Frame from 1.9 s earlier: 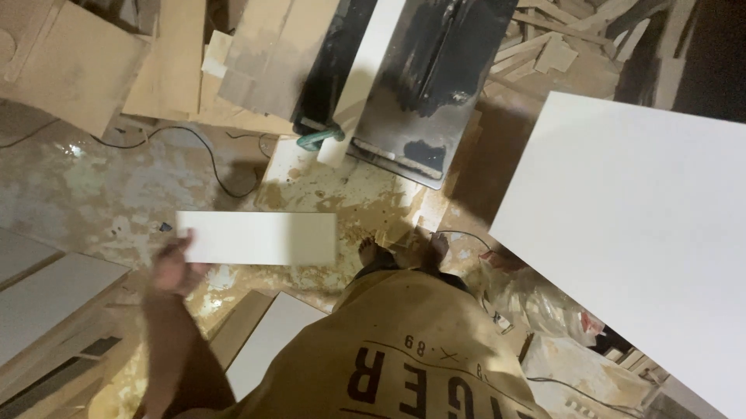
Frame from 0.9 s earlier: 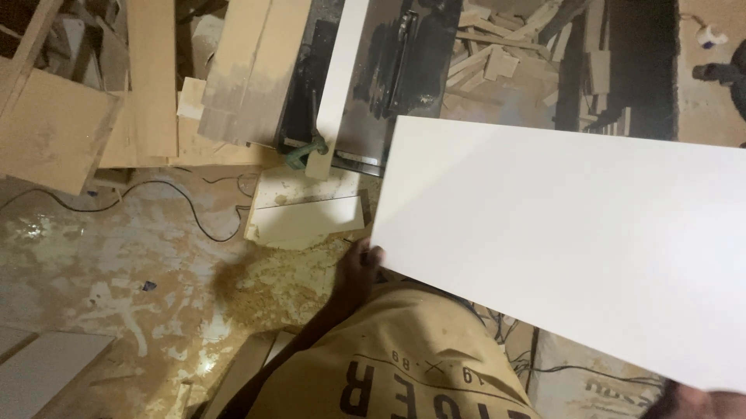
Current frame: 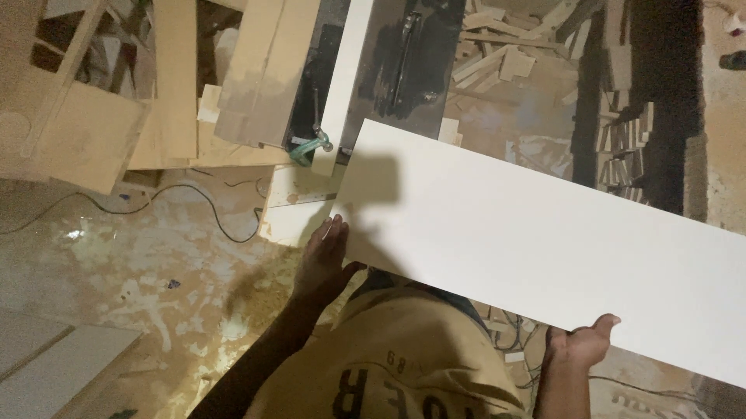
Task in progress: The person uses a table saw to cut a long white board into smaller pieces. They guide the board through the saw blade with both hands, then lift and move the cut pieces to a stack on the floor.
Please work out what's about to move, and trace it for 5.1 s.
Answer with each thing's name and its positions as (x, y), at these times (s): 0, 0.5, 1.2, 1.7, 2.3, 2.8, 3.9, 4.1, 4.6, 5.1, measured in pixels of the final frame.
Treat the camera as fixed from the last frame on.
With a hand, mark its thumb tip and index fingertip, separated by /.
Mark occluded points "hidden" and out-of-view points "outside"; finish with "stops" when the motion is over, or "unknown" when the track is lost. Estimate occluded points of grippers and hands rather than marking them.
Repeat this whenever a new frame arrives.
long white board: (548, 247) (544, 238) (537, 218) (535, 208) (534, 202) (532, 186) (556, 152) (552, 146) (537, 123) (541, 101)
left hand: (361, 266)/(344, 226) (361, 257)/(343, 220) (360, 246)/(340, 209) (360, 247)/(339, 212) (361, 238)/(340, 206) (350, 220)/(344, 191) (349, 187)/(350, 157) (351, 177)/(352, 147) (363, 149)/(361, 123) (362, 134)/(367, 105)
right hand: (617, 311)/(595, 309) (594, 302)/(584, 291) (586, 277)/(574, 268) (589, 266)/(574, 259) (589, 259)/(573, 253) (591, 243)/(573, 241) (600, 202)/(573, 196) (600, 200)/(579, 202) (603, 196)/(599, 203) (621, 161)/(609, 182)

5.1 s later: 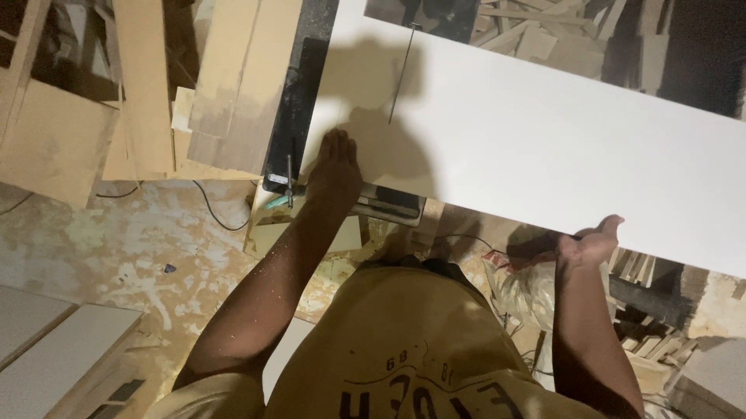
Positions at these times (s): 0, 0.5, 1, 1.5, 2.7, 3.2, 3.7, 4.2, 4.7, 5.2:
long white board: (548, 149) (551, 122) (562, 99) (580, 86) hidden hidden (558, 278) (515, 280) (514, 276) (523, 274)
small white board piece: hidden hidden (377, 59) (378, 53) hidden (158, 131) (281, 251) (295, 245) stops
left hand: (347, 174)/(353, 140) (359, 140)/(356, 113) (363, 129)/(362, 93) (366, 108)/(370, 69) outside (49, 173)/(60, 137) (252, 275)/(235, 255) (318, 285)/(314, 253) (328, 292)/(332, 268) (334, 286)/(331, 258)
right hand: (627, 219)/(612, 229) (630, 191)/(612, 209) (642, 175)/(603, 186) (648, 150)/(622, 172) unknown

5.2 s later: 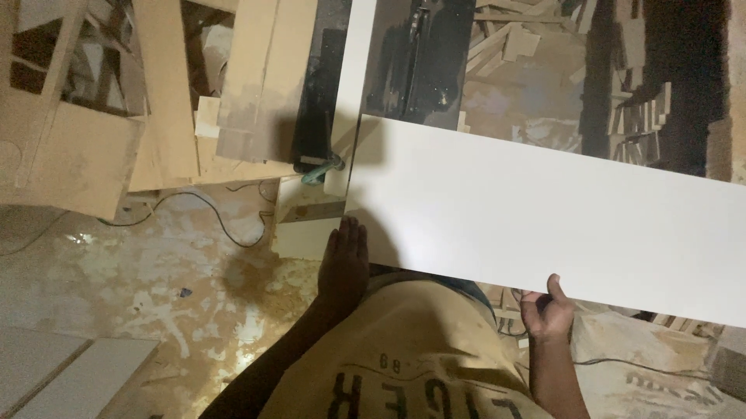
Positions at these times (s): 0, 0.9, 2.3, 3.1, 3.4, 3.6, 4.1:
long white board: (554, 221) (554, 199) (561, 152) (562, 126) (560, 117) (559, 106) (561, 93)
left hand: (367, 258)/(362, 230) (373, 248)/(361, 213) (372, 191)/(365, 164) (375, 162)/(368, 137) (374, 152)/(368, 127) (374, 144)/(370, 120) (374, 130)/(370, 107)
right hand: (551, 272)/(542, 265) (547, 263)/(539, 259) (550, 216)/(541, 208) (553, 194)/(545, 186) (559, 185)/(550, 178) (568, 169)/(559, 162) (556, 153)/(548, 143)

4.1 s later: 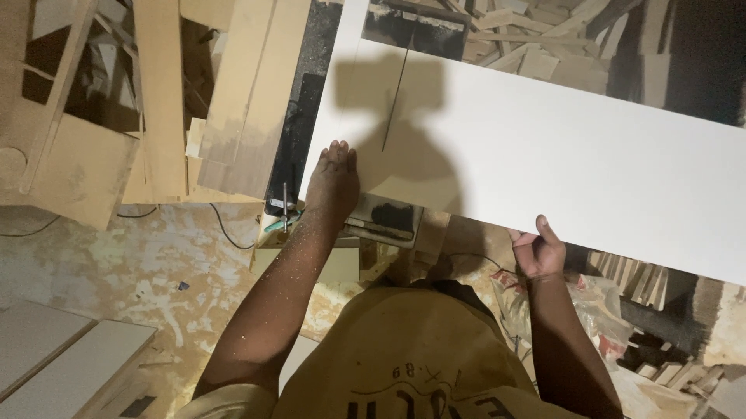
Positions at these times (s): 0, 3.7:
long white board: (548, 157) (548, 357)
left hand: (352, 175)/(352, 149) (254, 298)/(250, 256)
right hand: (540, 214)/(535, 200) outside

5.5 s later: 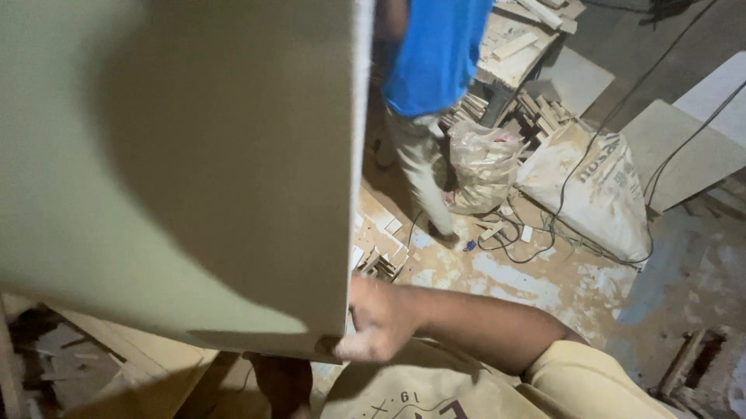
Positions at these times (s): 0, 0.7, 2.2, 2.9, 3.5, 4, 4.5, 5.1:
long white board: (186, 175) (407, 158) (438, 328) (465, 314) (484, 291) stops
left hand: (234, 416)/(260, 375) (239, 376)/(260, 354) (305, 324)/(286, 329) (352, 340)/(339, 345) (390, 347)/(371, 361) (389, 333)/(370, 349) (390, 328)/(369, 341) (388, 336)/(374, 353)
right hand: (324, 340)/(297, 326) (457, 244)/(433, 219) (497, 333)/(491, 332) (508, 298)/(500, 299) (516, 266)/(512, 268) (520, 268)/(519, 272) stops

